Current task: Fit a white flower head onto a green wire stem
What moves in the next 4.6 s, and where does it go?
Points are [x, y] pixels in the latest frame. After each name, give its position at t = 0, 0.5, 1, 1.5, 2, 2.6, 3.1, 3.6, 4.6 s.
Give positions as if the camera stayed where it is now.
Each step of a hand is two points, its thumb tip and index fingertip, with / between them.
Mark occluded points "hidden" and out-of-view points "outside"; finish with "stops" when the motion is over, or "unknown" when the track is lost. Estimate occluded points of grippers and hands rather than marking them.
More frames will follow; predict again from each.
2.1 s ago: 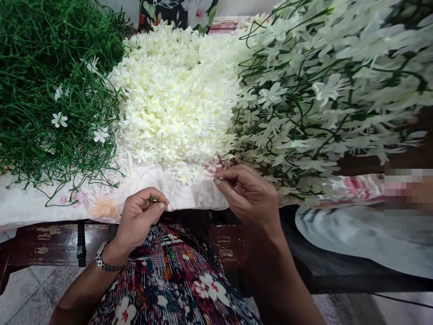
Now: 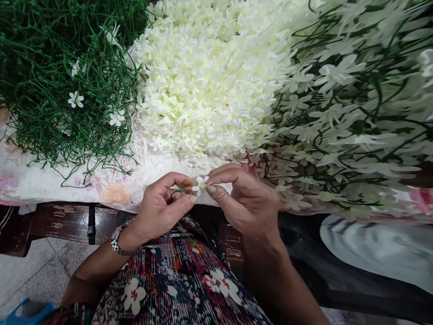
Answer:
green wire stem: [177, 191] [171, 218] [171, 221] [171, 222] [170, 222] [169, 220] [167, 222] [170, 212] [169, 231]
white flower head: [200, 186] [185, 192] [183, 197] [184, 197] [186, 200] [178, 199] [178, 205] [186, 204] [180, 202]
thin white stamen pin: [210, 185] [194, 192] [195, 197] [196, 201] [199, 202] [187, 200] [193, 204] [197, 199] [187, 197]
left hand: [196, 197]/[194, 188] [182, 196]/[180, 197] [182, 201]/[181, 202] [182, 203]/[183, 203] [179, 200]/[181, 197] [175, 197]/[176, 200] [177, 201]/[177, 203] [170, 200]/[179, 197] [174, 198]/[178, 204]
right hand: [210, 187]/[212, 187] [191, 195]/[191, 193] [191, 200]/[189, 197] [189, 200]/[190, 198] [192, 204]/[191, 203] [185, 206]/[180, 201] [184, 208]/[177, 201] [189, 204]/[187, 202] [188, 200]/[184, 202]

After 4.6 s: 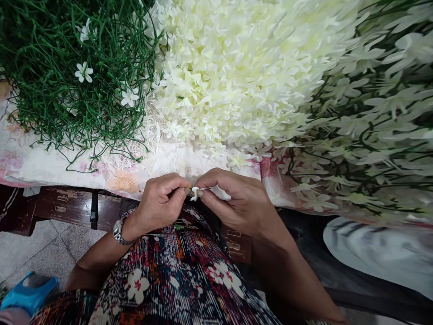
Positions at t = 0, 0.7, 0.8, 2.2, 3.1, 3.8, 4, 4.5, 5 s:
green wire stem: [180, 222] [178, 223] [178, 224] [180, 214] [182, 194] [181, 190] [180, 189] [180, 186] [177, 186]
white flower head: [195, 193] [194, 193] [193, 194] [187, 185] [189, 188] [188, 189] [187, 187] [186, 182] [184, 182]
left hand: [187, 188]/[191, 195] [187, 189]/[191, 197] [186, 189]/[191, 197] [179, 184]/[185, 192] [182, 187]/[188, 190] [179, 189]/[185, 193] [180, 188]/[185, 192] [180, 185]/[182, 193] [179, 185]/[180, 195]
right hand: [203, 192]/[199, 193] [199, 191]/[198, 194] [198, 192]/[197, 195] [196, 185]/[192, 188] [199, 187]/[195, 190] [197, 190]/[194, 191] [194, 189]/[191, 190] [192, 186]/[188, 187] [191, 187]/[185, 188]

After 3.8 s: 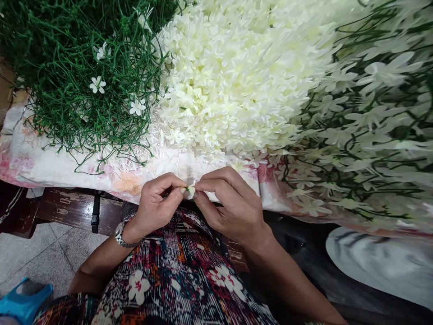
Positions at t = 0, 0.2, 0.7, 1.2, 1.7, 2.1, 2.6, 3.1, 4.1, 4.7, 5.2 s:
green wire stem: [184, 191] [183, 191] [183, 188] [180, 188] [177, 188] [179, 188] [178, 186] [176, 187] [173, 187] [178, 209] [179, 210]
white flower head: [191, 190] [190, 189] [188, 185] [187, 185] [181, 188] [184, 187] [182, 184] [179, 187] [178, 184] [176, 181] [179, 187]
left hand: [182, 190]/[188, 194] [183, 189]/[187, 193] [184, 187]/[185, 195] [183, 187]/[183, 197] [175, 188]/[179, 189] [179, 189]/[185, 190] [177, 185]/[182, 192] [174, 185]/[176, 189] [173, 185]/[179, 188] [169, 181]/[172, 187] [178, 185]/[176, 194]
right hand: [199, 192]/[197, 192] [196, 191]/[194, 191] [194, 188]/[191, 188] [193, 189]/[188, 190] [193, 195]/[189, 188] [194, 189]/[190, 190] [190, 185]/[184, 188] [194, 193]/[189, 186] [187, 186]/[181, 187] [197, 188]/[192, 176] [187, 189]/[186, 190]

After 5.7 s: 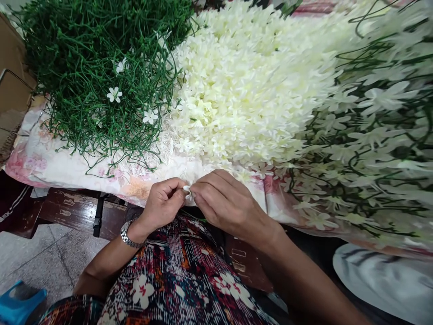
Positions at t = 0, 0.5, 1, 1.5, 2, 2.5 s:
green wire stem: [189, 214] [174, 217] [164, 212] [177, 206] [177, 199] [191, 209]
white flower head: [189, 191] [161, 187] [145, 180] [146, 197] [153, 193] [164, 197]
left hand: [188, 191]/[187, 202] [165, 193]/[162, 188] [162, 183]/[160, 180] [175, 201]/[175, 194] [179, 191]/[185, 194] [192, 199]/[195, 196]
right hand: [197, 197]/[196, 200] [207, 201]/[201, 199] [170, 215]/[164, 212] [186, 208]/[178, 207] [260, 180]/[263, 171] [253, 184]/[251, 177]

